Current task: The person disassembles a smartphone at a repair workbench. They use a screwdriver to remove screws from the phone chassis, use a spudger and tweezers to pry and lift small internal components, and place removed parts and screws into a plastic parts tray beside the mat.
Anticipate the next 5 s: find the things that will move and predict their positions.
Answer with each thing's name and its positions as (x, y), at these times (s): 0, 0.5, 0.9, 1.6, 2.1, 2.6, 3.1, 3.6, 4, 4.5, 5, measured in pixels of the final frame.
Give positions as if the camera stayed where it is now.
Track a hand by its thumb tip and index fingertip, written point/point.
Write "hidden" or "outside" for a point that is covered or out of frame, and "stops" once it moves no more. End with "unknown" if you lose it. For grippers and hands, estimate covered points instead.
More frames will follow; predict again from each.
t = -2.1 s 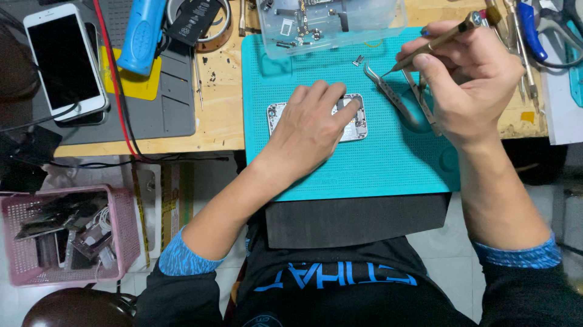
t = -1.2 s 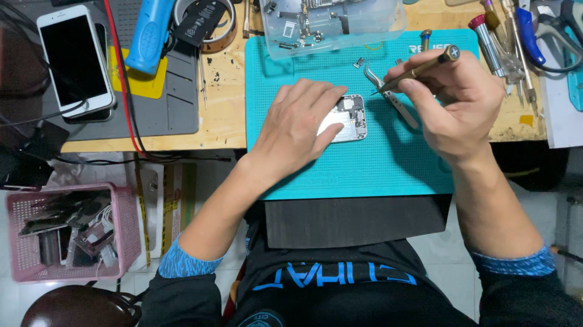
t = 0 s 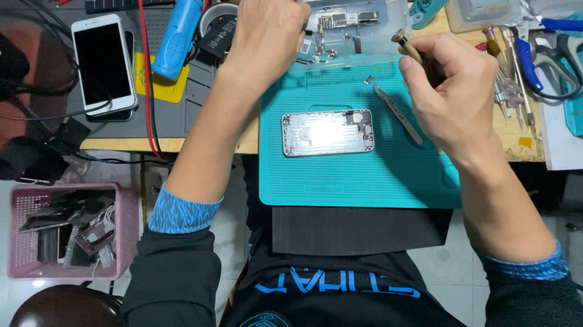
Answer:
brass-coloured precision screwdriver: (414, 53) (396, 76) (400, 92) (400, 105) (379, 114) (380, 118) (374, 122) (371, 122) (369, 125) (403, 89) (438, 59)
small metal bracket: hidden (364, 86) (365, 112) (368, 116) (362, 118) (362, 134) (361, 141) stops
left hand: (295, 24)/(298, 20) (352, 95)/(344, 92) (360, 118)/(358, 97) (362, 118)/(359, 111) (354, 121)/(352, 120) (347, 138)/(348, 131) (348, 146)/(351, 138) (350, 148)/(353, 139) (350, 147)/(353, 139) (350, 145)/(351, 140) (342, 126)/(342, 115)
right hand: (406, 59)/(409, 53) (379, 84)/(374, 75) (382, 105)/(380, 105) (380, 120)/(382, 106) (363, 127)/(367, 111) (371, 132)/(370, 129) (364, 134)/(364, 132) (364, 133)/(367, 124) (364, 133)/(370, 124) (388, 94)/(389, 108) (445, 43)/(412, 54)

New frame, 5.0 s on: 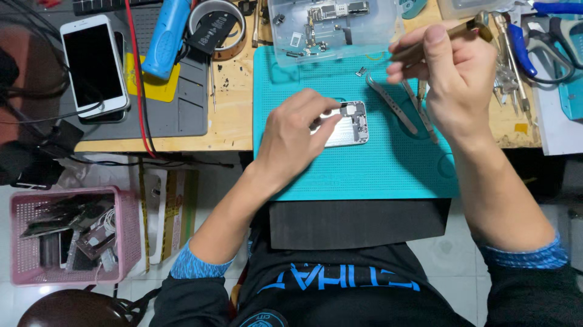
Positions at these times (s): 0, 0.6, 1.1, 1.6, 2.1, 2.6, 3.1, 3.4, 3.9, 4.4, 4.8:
brass-coloured precision screwdriver: (430, 47) (373, 5) (380, 4) (361, 3) (408, 55) (409, 72) (416, 80) (416, 84) (418, 85) stops
left hand: (337, 119)/(336, 108) (311, 83)/(305, 63) (312, 79)/(306, 63) (311, 84)/(306, 74) (347, 99)/(337, 81) (351, 110)/(347, 101) (349, 112)/(343, 107) stops
right hand: (437, 31)/(404, 43) (363, 6)/(360, 4) (377, 4)/outside outside (418, 40)/(409, 47) (417, 60)/(406, 69) (419, 78)/(410, 79) (414, 81)/(408, 81) (416, 84)/(409, 84) (421, 81)/(415, 81) (423, 84)/(418, 82)

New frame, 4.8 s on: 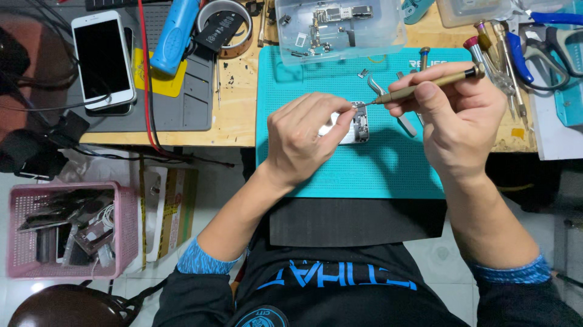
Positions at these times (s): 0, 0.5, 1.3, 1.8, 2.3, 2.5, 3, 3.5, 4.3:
brass-coloured precision screwdriver: (421, 88) (425, 92) (423, 94) (423, 96) (422, 95) (421, 96) (425, 95) (414, 99) (391, 125)
left hand: (349, 110)/(343, 110) (355, 118)/(352, 110) (351, 117)/(351, 110) (351, 118)/(352, 108) (351, 117)/(352, 109) (351, 118)/(350, 110) (348, 117)/(344, 110) (343, 151)/(352, 132) (341, 156)/(347, 146)
right hand: (423, 86)/(419, 85) (430, 89)/(424, 85) (425, 93)/(422, 91) (424, 92)/(421, 92) (421, 94)/(419, 93) (414, 96)/(417, 92) (408, 98)/(421, 87) (400, 105)/(438, 63) (378, 136)/(391, 96)

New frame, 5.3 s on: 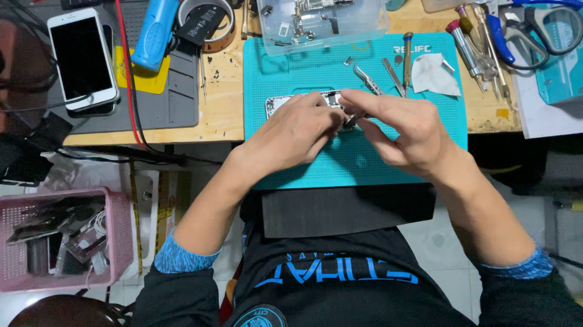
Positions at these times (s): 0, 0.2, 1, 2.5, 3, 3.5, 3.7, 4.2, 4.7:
brass-coloured precision screwdriver: (357, 115) (363, 105) (363, 109) (367, 111) (367, 110) (367, 112) (378, 106) (373, 114) (372, 115)
right hand: (363, 125)/(353, 98) (359, 112)/(357, 77) (368, 117)/(356, 84) (357, 125)/(363, 80) (357, 127)/(357, 78) (364, 126)/(366, 79) (370, 121)/(389, 65) (365, 127)/(378, 78) (364, 128)/(375, 83)

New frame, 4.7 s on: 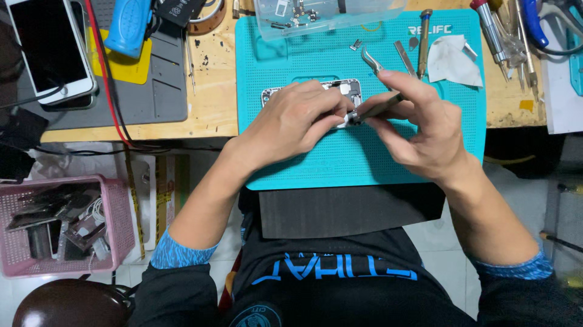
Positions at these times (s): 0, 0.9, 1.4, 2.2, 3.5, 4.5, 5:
brass-coloured precision screwdriver: (380, 107) (430, 99) (417, 111) (414, 114) (378, 93) (376, 82) (376, 80)
left hand: (341, 121)/(342, 112) (347, 120)/(347, 114) (349, 126)/(346, 120) (351, 126)/(346, 119) (342, 140)/(347, 120) stops
right hand: (370, 120)/(385, 72) (400, 112)/(488, 50) (387, 123)/(451, 65) (385, 125)/(441, 74) (370, 100)/(383, 58) (374, 91)/(368, 52) (369, 89)/(366, 52)

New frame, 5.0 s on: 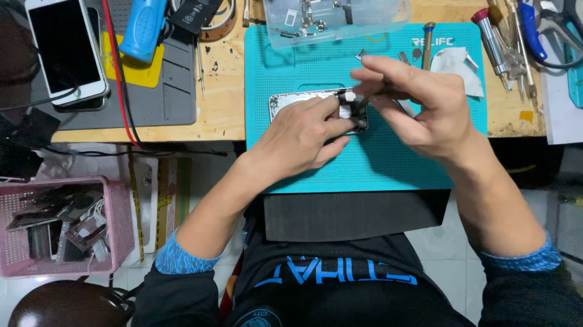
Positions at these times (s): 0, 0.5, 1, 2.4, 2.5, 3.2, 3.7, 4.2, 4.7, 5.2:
brass-coloured precision screwdriver: (381, 88) (371, 87) (399, 90) (385, 119) (383, 120) (383, 122) (386, 119) (401, 112) (395, 121) (383, 129)
left hand: (345, 144)/(352, 126) (346, 144)/(349, 128) (342, 146)/(355, 124) (343, 147)/(353, 120) (342, 146)/(353, 121) (344, 146)/(352, 119) (346, 146)/(353, 119) (346, 140)/(350, 112) (346, 132)/(353, 122) (345, 137)/(353, 121)
right hand: (373, 97)/(371, 61) (370, 105)/(366, 58) (384, 100)/(410, 51) (378, 128)/(390, 84) (377, 131)/(387, 90) (369, 134)/(384, 95) (369, 127)/(388, 83) (385, 129)/(417, 81) (377, 132)/(408, 92) (376, 134)/(388, 105)

